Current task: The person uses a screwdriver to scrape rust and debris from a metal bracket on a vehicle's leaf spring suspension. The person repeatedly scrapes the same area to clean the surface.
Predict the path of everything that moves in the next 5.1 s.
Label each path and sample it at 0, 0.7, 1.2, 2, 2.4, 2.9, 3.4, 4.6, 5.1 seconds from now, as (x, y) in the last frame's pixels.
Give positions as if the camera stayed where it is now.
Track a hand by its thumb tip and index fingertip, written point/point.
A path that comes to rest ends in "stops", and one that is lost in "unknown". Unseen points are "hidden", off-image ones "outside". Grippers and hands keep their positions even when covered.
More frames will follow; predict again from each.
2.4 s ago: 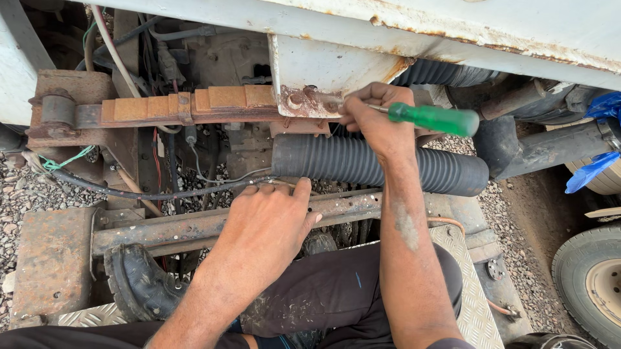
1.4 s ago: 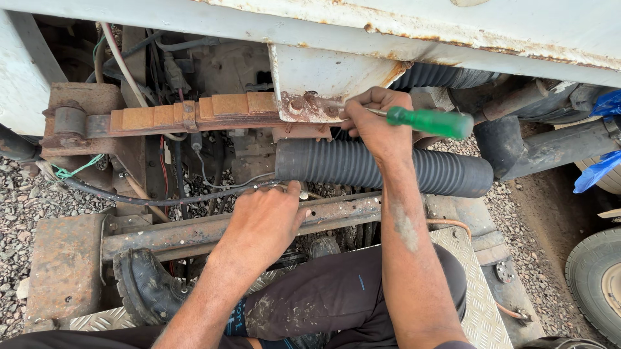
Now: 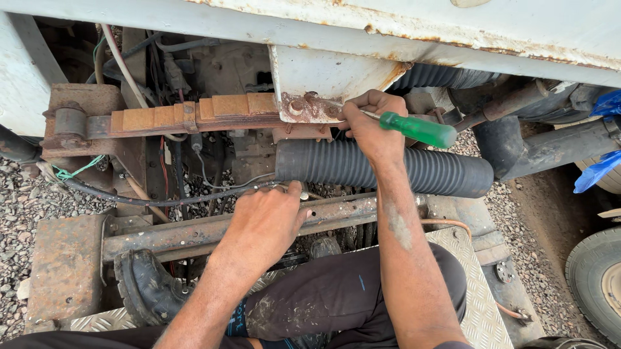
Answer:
green-handled screwdriver: (389, 120) (387, 125) (406, 125) (379, 138) (378, 136) (377, 139) (391, 139) (427, 136) (406, 145)
left hand: (306, 215)/(292, 191) (311, 216)/(299, 191) (320, 222)/(306, 197) (307, 230)/(294, 206) (297, 229)/(285, 205) (299, 232)/(287, 209) (309, 233)/(297, 208) (328, 257)/(315, 225) (300, 261)/(285, 229)
right hand: (348, 103)/(346, 104) (350, 111)/(347, 113) (359, 113)/(357, 116) (341, 120)/(340, 121) (332, 120)/(330, 120) (338, 122)/(337, 121) (347, 126)/(347, 128) (373, 137)/(373, 141) (349, 143)/(349, 147)

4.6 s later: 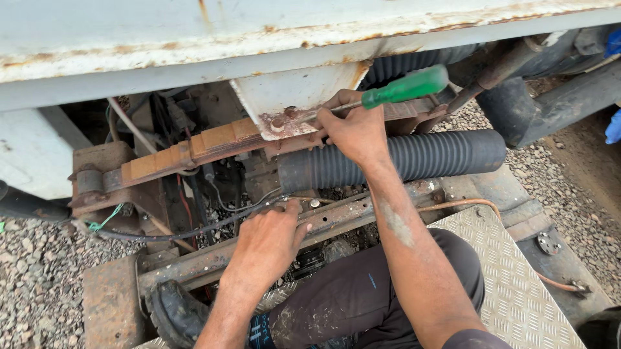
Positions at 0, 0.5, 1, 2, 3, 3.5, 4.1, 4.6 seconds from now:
green-handled screwdriver: (371, 99) (351, 111) (356, 109) (332, 121) (307, 135) (316, 141) (326, 176) (249, 115)
left hand: (305, 229)/(291, 203) (279, 236)/(264, 211) (281, 238)/(266, 217) (281, 239)/(267, 214) (265, 249)/(252, 225) (275, 249)/(263, 230) (268, 279)/(255, 256) (250, 246)/(239, 224)
right hand: (321, 111)/(323, 114) (301, 121)/(303, 125) (312, 123)/(312, 126) (288, 123)/(289, 127) (265, 130)/(266, 135) (276, 134)/(274, 139) (278, 163)/(276, 171) (205, 117)/(216, 135)

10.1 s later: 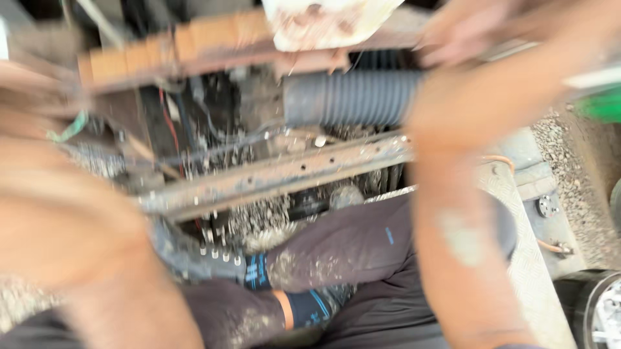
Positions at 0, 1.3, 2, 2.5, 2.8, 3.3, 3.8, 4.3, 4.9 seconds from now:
green-handled screwdriver: (597, 106) (343, 82) (369, 99) (399, 82) (396, 83) (400, 85) (395, 91) (386, 95) (356, 131)
left hand: (76, 33)/(10, 11) (347, 147)/(380, 84) (331, 135)/(315, 81) (346, 133)/(329, 89) (347, 133)/(331, 90) (346, 133)/(333, 91) (344, 139)/(330, 98) (339, 137)/(320, 72) (350, 136)/(364, 91)
right hand: (505, 18)/(519, 13) (420, 124)/(392, 86) (374, 128)/(383, 97) (407, 99)/(408, 80) (409, 105)/(406, 88) (410, 100)/(406, 88) (402, 108)/(402, 94) (393, 122)/(399, 112) (353, 158)/(383, 120)

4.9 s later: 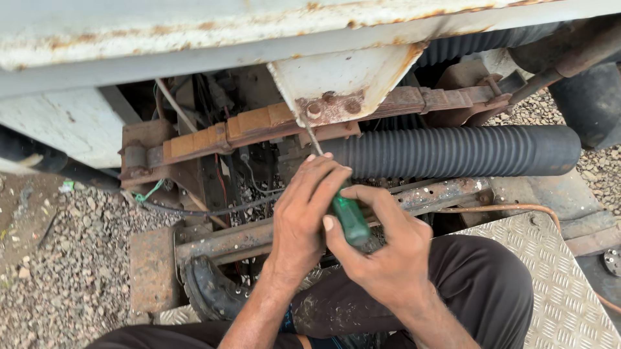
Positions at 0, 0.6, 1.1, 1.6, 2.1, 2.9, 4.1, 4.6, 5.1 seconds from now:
green-handled screwdriver: (338, 197) (338, 198) (328, 191) (327, 196) (332, 193) (324, 195) (323, 198) (325, 203) (324, 204)
left hand: (340, 199)/(343, 168) (341, 199)/(340, 169) (328, 186)/(332, 154) (331, 191)/(331, 159) (328, 191)/(328, 161) (330, 189)/(330, 161) (327, 192)/(325, 162) (330, 189)/(329, 163) (331, 193)/(329, 166)
right hand: (332, 217)/(352, 190) (325, 210)/(346, 187) (318, 203)/(328, 189) (315, 213)/(333, 192) (319, 213)/(336, 194) (318, 216)/(331, 203) (310, 217)/(325, 209) stops

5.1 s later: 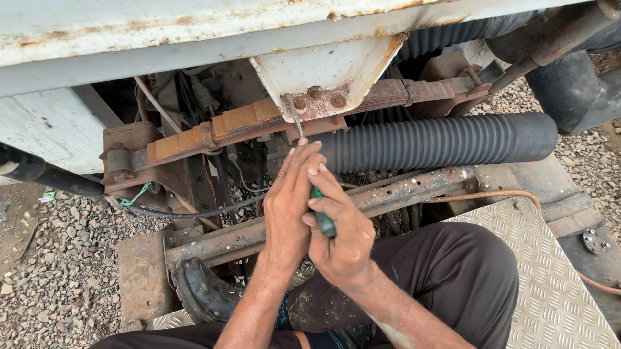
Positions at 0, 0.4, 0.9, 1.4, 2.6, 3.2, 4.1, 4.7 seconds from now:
green-handled screwdriver: (314, 191) (322, 190) (326, 194) (330, 197) (312, 193) (323, 189) (323, 198) (301, 196)
left hand: (320, 180)/(318, 153) (321, 183)/(319, 155) (325, 184)/(323, 157) (325, 186)/(323, 157) (315, 180)/(315, 151) (322, 182)/(320, 152) (320, 189)/(317, 163) (311, 185)/(308, 162)
right hand: (303, 205)/(318, 197) (309, 211)/(325, 198) (317, 212)/(332, 201) (321, 212)/(336, 204) (307, 208)/(318, 199) (315, 205)/(323, 198) (315, 213)/(330, 208) (288, 215)/(302, 205)

